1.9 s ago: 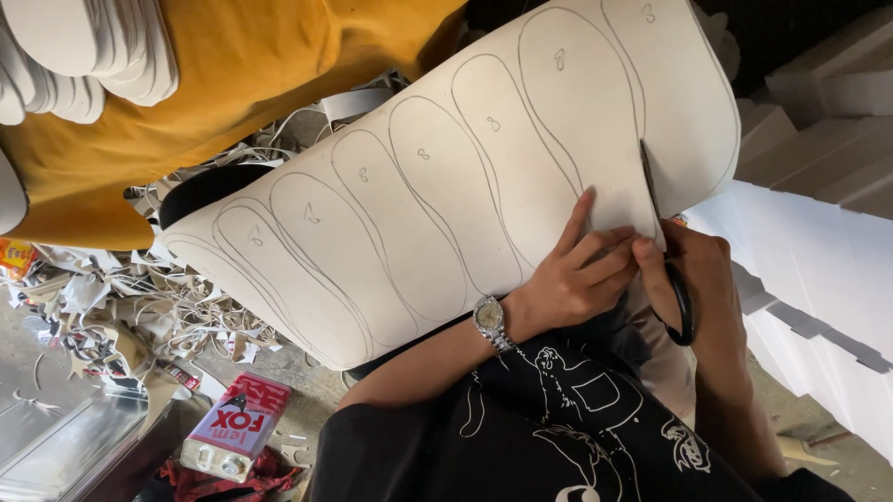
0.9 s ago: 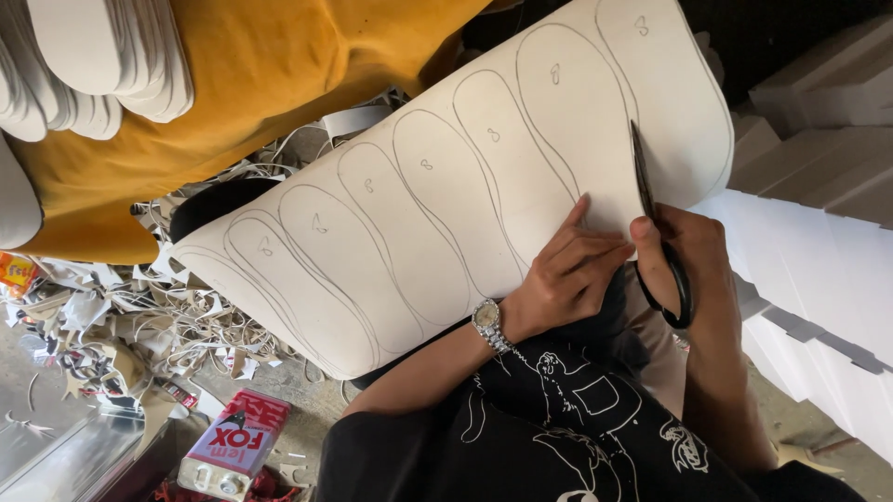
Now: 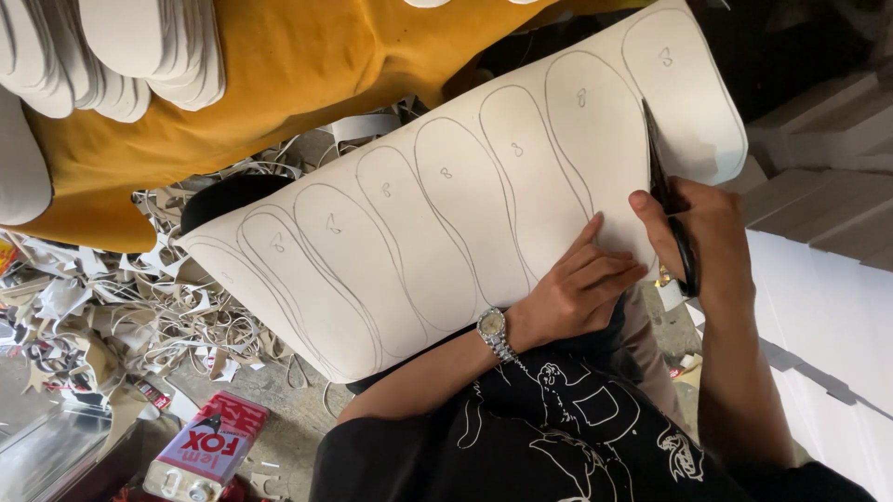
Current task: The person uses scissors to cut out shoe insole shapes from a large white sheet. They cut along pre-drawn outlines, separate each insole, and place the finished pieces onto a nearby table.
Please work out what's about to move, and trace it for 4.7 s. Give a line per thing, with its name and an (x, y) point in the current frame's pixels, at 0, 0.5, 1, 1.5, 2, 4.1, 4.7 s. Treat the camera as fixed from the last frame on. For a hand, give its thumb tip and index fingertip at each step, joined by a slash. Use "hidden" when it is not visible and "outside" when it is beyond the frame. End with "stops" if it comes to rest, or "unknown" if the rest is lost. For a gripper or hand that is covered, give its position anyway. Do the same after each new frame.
black-handled scissors: (667, 206) (672, 174) (679, 159) (669, 134) (651, 115) hidden (698, 272)
white insole piece: hidden hidden hidden hidden hidden (829, 202) (844, 69)
left hand: (625, 280)/(643, 270) (624, 281)/(644, 270) (624, 282)/(645, 267) (626, 279)/(646, 265) (625, 281)/(649, 266) (712, 171)/(710, 148) outside
right hand: (636, 194)/(662, 226) (633, 179)/(679, 196) (632, 170)/(691, 176) (622, 147)/(690, 156) (611, 131)/(674, 142) unknown

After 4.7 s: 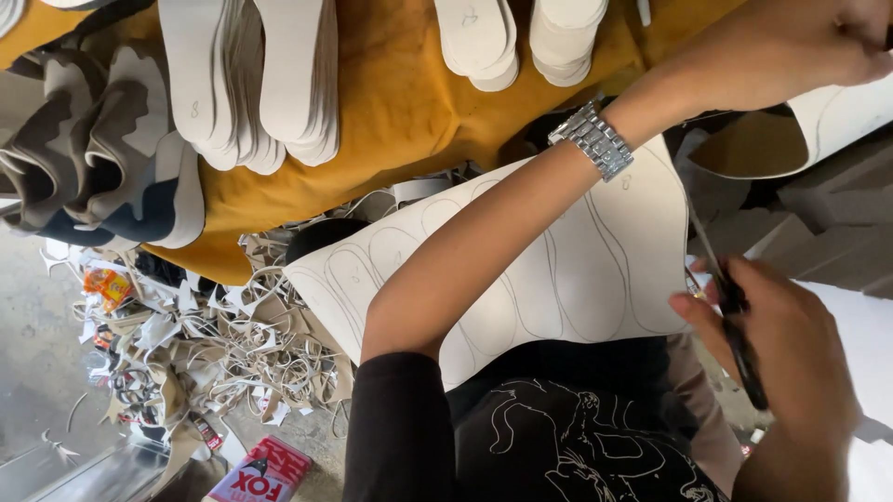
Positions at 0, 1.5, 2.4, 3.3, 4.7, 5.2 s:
black-handled scissors: (727, 296) (560, 321) (546, 340) (564, 344) (585, 346) (589, 351)
white insole piece: (816, 125) (454, 328) (465, 319) (463, 334) (490, 355) (487, 362)
left hand: (884, 63)/(829, 52) (446, 311)/(442, 293) (461, 297)/(467, 301) (461, 312)/(457, 360) (499, 350)/(504, 364) (497, 362)/(500, 377)
right hand: (682, 305)/(705, 283) (527, 342)/(531, 315) (506, 358)/(553, 339) (527, 380)/(566, 334) (551, 401)/(586, 342) (560, 405)/(602, 350)

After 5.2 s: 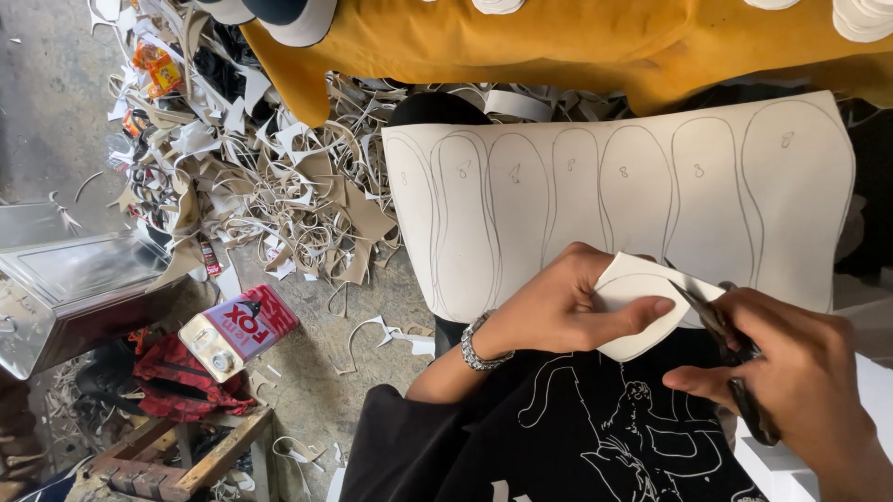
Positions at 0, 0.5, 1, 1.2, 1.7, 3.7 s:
white insole piece: (642, 304) (641, 308) (639, 314) (634, 314) (628, 314) (579, 296)
left hand: (665, 309)/(646, 325) (669, 313)/(653, 325) (667, 320)/(670, 324) (664, 323)/(648, 330) (660, 324)/(644, 331) (633, 267)/(664, 287)
right hand: (666, 377)/(732, 341) (660, 373)/(751, 352) (659, 378)/(720, 322) (658, 375)/(722, 325) (657, 375)/(737, 330) (683, 368)/(729, 338)

